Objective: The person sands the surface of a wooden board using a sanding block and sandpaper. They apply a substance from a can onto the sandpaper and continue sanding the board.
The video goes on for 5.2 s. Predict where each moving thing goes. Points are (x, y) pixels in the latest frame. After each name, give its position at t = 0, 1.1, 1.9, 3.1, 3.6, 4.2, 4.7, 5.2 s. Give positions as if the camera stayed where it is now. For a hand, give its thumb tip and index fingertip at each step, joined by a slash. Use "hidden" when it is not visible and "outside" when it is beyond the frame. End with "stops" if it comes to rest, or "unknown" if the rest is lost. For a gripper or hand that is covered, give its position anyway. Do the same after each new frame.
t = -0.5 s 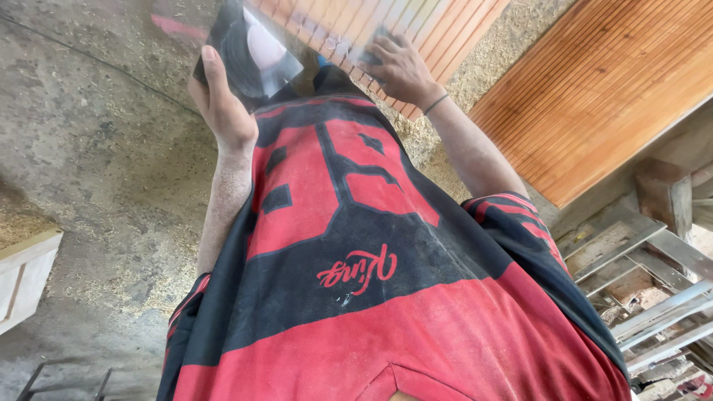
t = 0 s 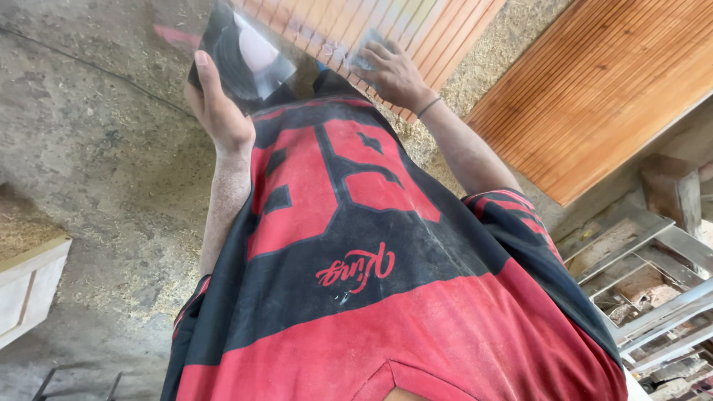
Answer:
large dark metal plate with pink filler: (244, 58) (260, 55) (262, 56) (274, 49) (299, 68) (329, 133) (388, 194) (581, 189)
small light metal scraper: (367, 52) (376, 58) (389, 48) (393, 69) (393, 71) (408, 163) (448, 231) (596, 225)
left hand: (203, 67)/(211, 49) (224, 63)/(223, 47) (226, 64)/(226, 48) (234, 51)/(243, 35) (258, 62)/(269, 36) (291, 139)/(304, 114) (366, 197)/(381, 182) (583, 185)/(571, 178)
right hand: (374, 76)/(354, 69) (381, 81)/(362, 76) (384, 67)/(373, 58) (399, 89)/(380, 81) (412, 83)/(391, 71) (412, 183)/(403, 170) (434, 254)/(430, 245) (571, 244)/(580, 230)

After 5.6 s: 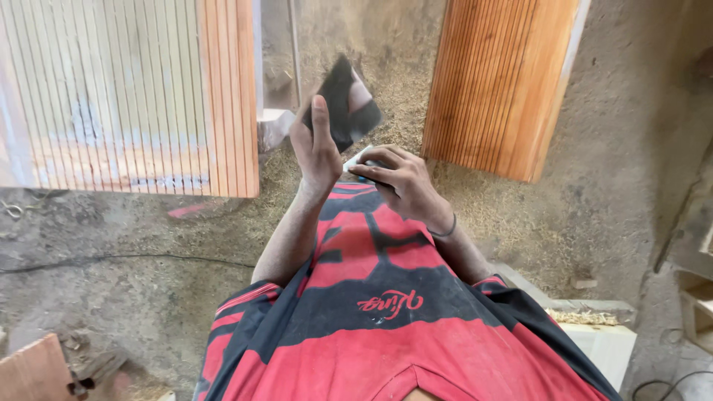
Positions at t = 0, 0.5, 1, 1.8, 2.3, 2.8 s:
large dark metal plate with pink filler: (345, 106) outside outside outside outside outside
small light metal scraper: (361, 163) outside outside outside outside outside
left hand: (312, 95)/(328, 107) outside outside outside outside outside
right hand: (372, 182)/(353, 165) outside outside outside outside outside

